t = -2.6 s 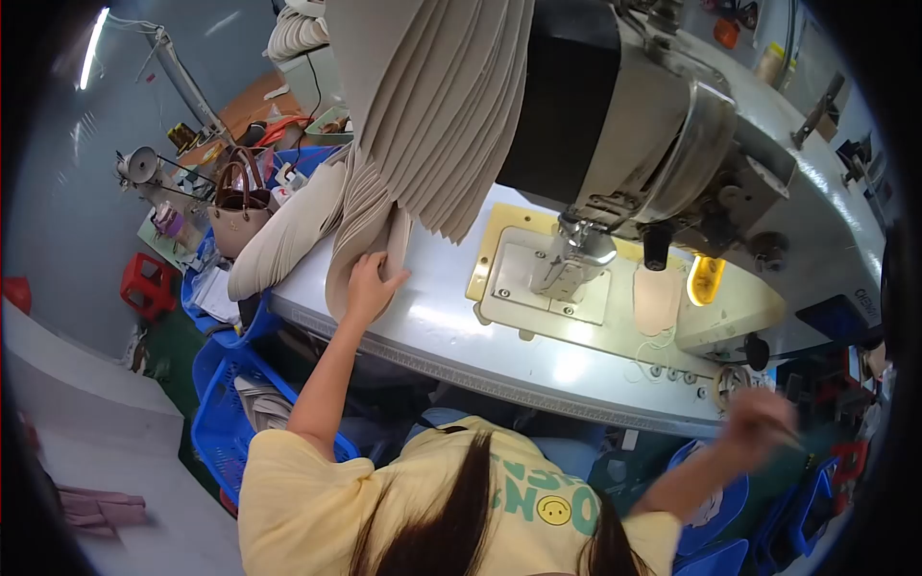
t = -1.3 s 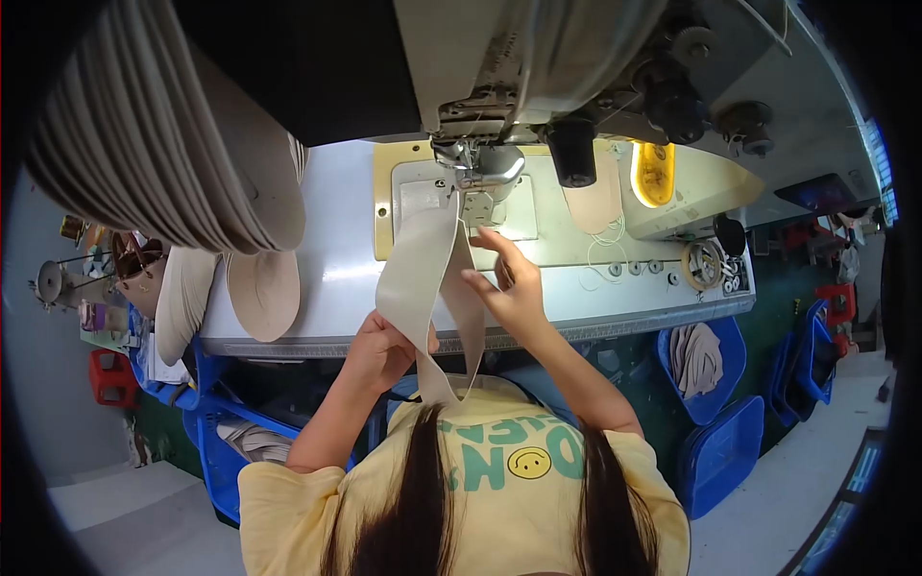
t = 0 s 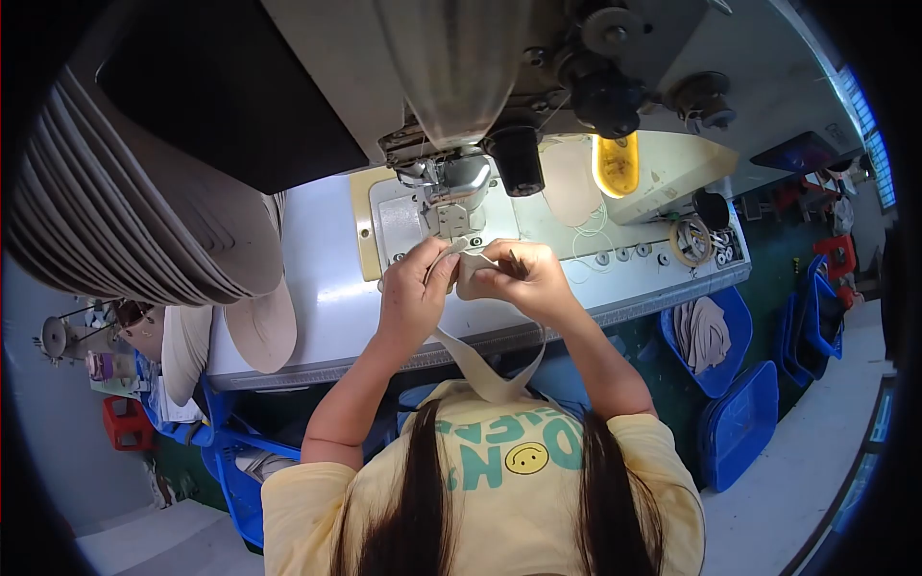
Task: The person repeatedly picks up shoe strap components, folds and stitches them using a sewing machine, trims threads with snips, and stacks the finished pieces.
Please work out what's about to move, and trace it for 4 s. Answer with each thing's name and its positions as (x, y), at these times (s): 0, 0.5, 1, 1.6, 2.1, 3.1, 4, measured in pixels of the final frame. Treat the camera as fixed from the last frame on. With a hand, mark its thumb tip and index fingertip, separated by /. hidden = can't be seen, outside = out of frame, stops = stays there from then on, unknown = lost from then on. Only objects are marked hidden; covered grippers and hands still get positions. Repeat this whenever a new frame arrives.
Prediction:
thread snips: (516, 265) (524, 248) (511, 263) hidden hidden hidden hidden
beige shoe strap loop: (483, 310) (481, 316) (471, 318) (445, 288) (438, 259) stops
left hand: (452, 257)/(451, 256) (459, 266)/(460, 255) (464, 272)/(460, 267) (428, 219)/(427, 214) (432, 188)/(425, 171) (418, 191)/(419, 171) (419, 188)/(425, 164)
right hand: (484, 278)/(478, 272) (482, 272)/(483, 259) (484, 282)/(488, 272) (464, 245)/(468, 222) (494, 192)/(492, 182) (492, 166)/(495, 161) (501, 219)/(470, 203)

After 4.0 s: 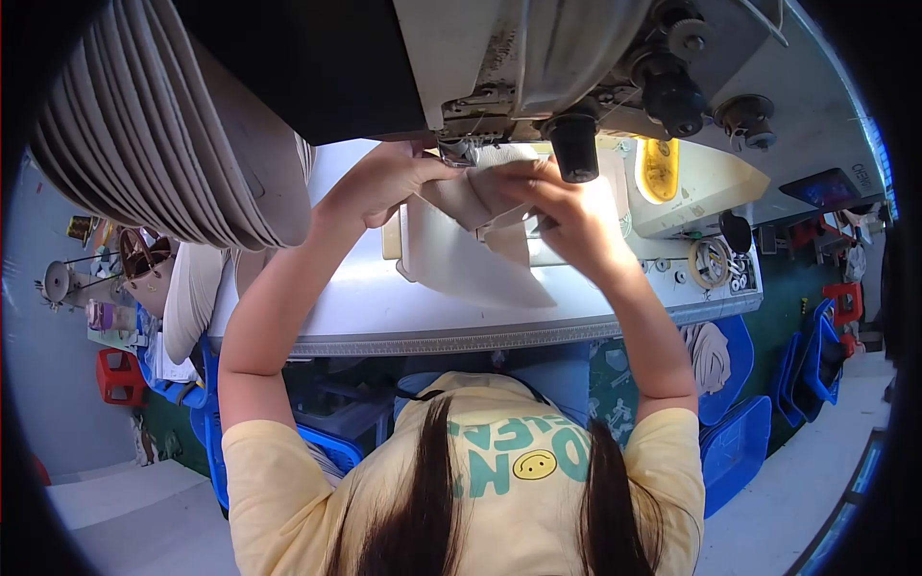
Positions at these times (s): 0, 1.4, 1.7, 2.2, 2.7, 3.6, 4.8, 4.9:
beige shoe strap loop: (473, 238) (531, 219) (531, 216) (537, 217) (542, 230) (116, 238) hidden hidden
left hand: (458, 168)/(466, 146) (475, 177)/(466, 161) (475, 172)/(464, 158) (472, 178)/(464, 160) (456, 204)/(460, 198) unknown
right hand: (535, 211)/(508, 189) (534, 188)/(522, 170) (538, 180)/(528, 161) (536, 187)/(545, 180) (543, 219)/(543, 183) (510, 262)/(501, 253) (511, 269)/(501, 264) (512, 268)/(502, 262)

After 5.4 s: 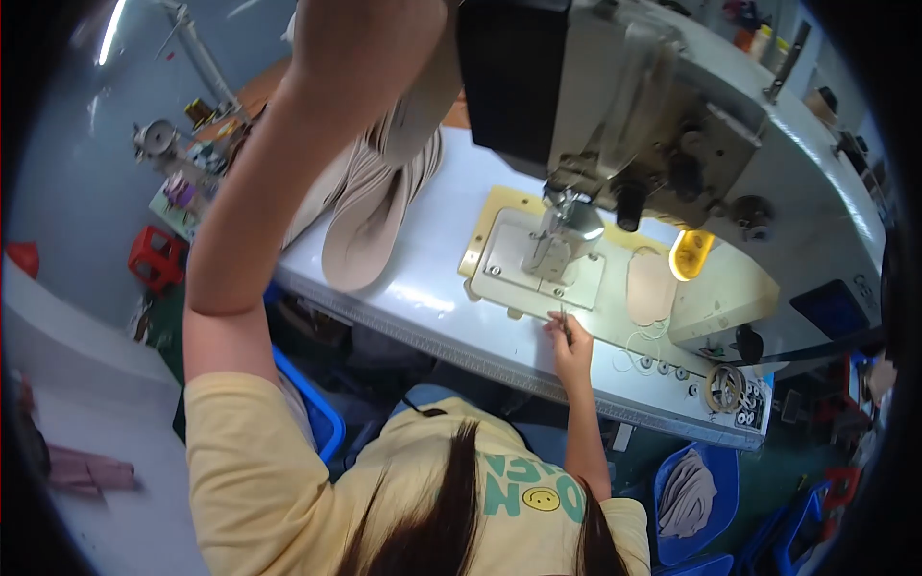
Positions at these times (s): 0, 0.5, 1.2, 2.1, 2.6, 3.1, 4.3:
bundle of beige shoe straps: (411, 94) (158, 264) (291, 440) (263, 375) stops
beige shoe strap loop: hidden hidden hidden (358, 235) (381, 265) (491, 345) (521, 369)
left hand: outside (75, 205)/(67, 182) (270, 449)/(271, 429) (400, 236)/(380, 212) (371, 259)/(386, 238) (466, 363)/(485, 338) (530, 322)/(537, 316)
right hand: (557, 326)/(551, 317) (550, 327)/(542, 319) (548, 324)/(544, 317) (554, 330)/(550, 320) (537, 332)/(539, 313) (537, 327)/(551, 301) (548, 326)/(551, 326)

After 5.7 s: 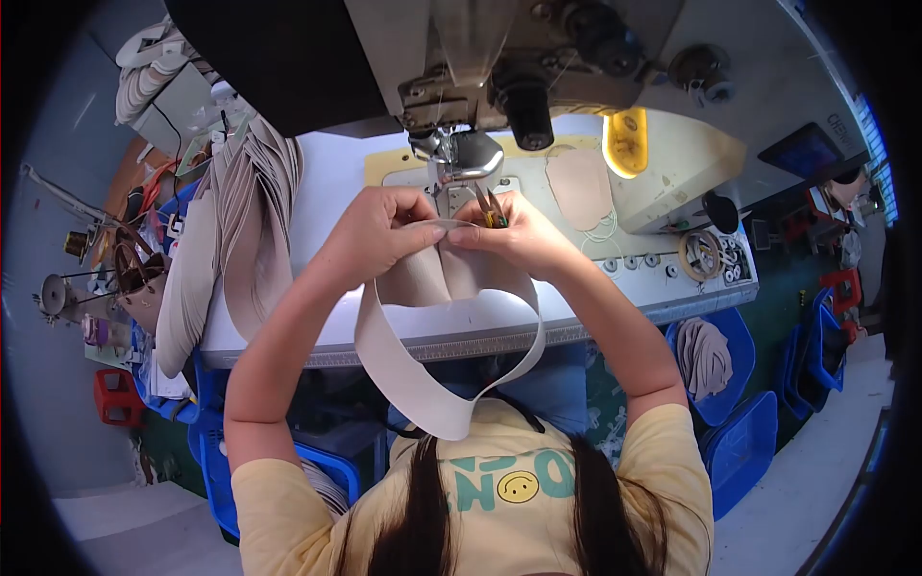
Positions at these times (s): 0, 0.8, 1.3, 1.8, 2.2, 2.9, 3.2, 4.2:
thread snips: (490, 210) hidden hidden (476, 250) (487, 229) (509, 191) (472, 228) (502, 184)
beige shoe strap loop: (447, 317) (462, 245) (466, 246) (444, 239) (453, 242) (480, 243) (445, 243) (496, 216)
left hand: (436, 234)/(432, 231) (440, 169)/(432, 155) (441, 164)/(439, 151) (434, 168)/(437, 151) (435, 169)/(439, 145) (439, 168)/(445, 155) (433, 162)/(439, 154) (439, 166)/(437, 157)
right hand: (455, 241)/(456, 239) (505, 163)/(518, 165) (506, 155)/(518, 161) (487, 233)/(459, 194) (485, 208)/(467, 188) (518, 184)/(488, 165) (501, 230)/(462, 184) (518, 179)/(492, 162)

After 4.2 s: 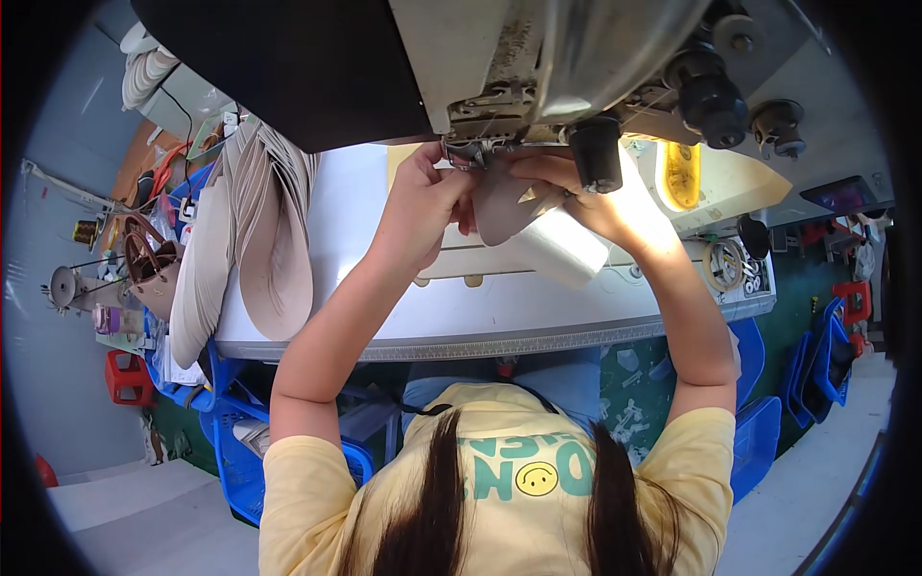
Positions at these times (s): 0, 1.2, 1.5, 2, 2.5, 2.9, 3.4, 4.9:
thread snips: (539, 192) (554, 214) (531, 318) (549, 272) (570, 278) (567, 279) (541, 288) (541, 284)
beige shoe strap loop: (530, 223) (529, 226) (582, 315) (233, 318) (99, 65) (185, 134) stops
beige shoe strap loop: hidden hidden hidden hidden hidden (270, 275) (287, 314) (513, 308)
left hand: (475, 173)/(472, 161) (462, 198)/(463, 199) (488, 310)/(490, 256) (159, 282)/(166, 235) unknown
right hand: (556, 187)/(530, 168) (547, 200)/(523, 177) (532, 297)/(529, 276) (519, 272)/(513, 274) (550, 272)/(540, 275) (549, 272)/(537, 276) (513, 295)/(499, 270) (513, 268)/(506, 247)

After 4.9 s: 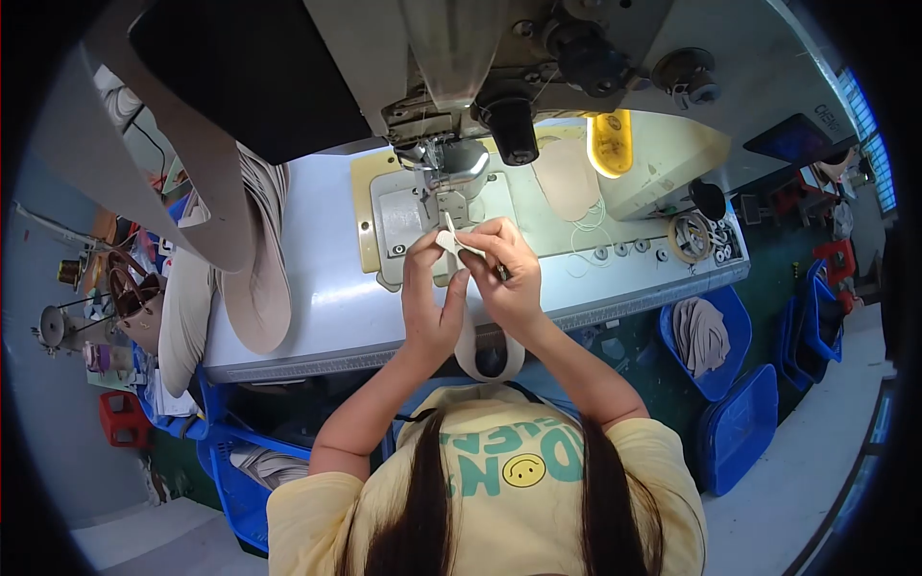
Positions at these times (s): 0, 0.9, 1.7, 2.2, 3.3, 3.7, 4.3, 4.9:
thread snips: (500, 269) (512, 229) (484, 247) (477, 203) hidden hidden (485, 234) (490, 213)
beige shoe strap loop: (475, 295) (481, 304) (459, 310) (436, 277) (448, 253) (456, 252) (441, 248) (462, 242)
left hand: (460, 273)/(446, 242) (451, 253)/(454, 241) (452, 252)/(449, 245) (422, 212)/(421, 207) (422, 172)/(423, 160) stops
right hand: (472, 258)/(462, 238) (473, 242)/(475, 240) (465, 260)/(468, 258) (450, 231)/(456, 225) (491, 162)/(499, 160) (495, 153)/(506, 151) (490, 217)/(452, 185) (512, 211)/(462, 179)

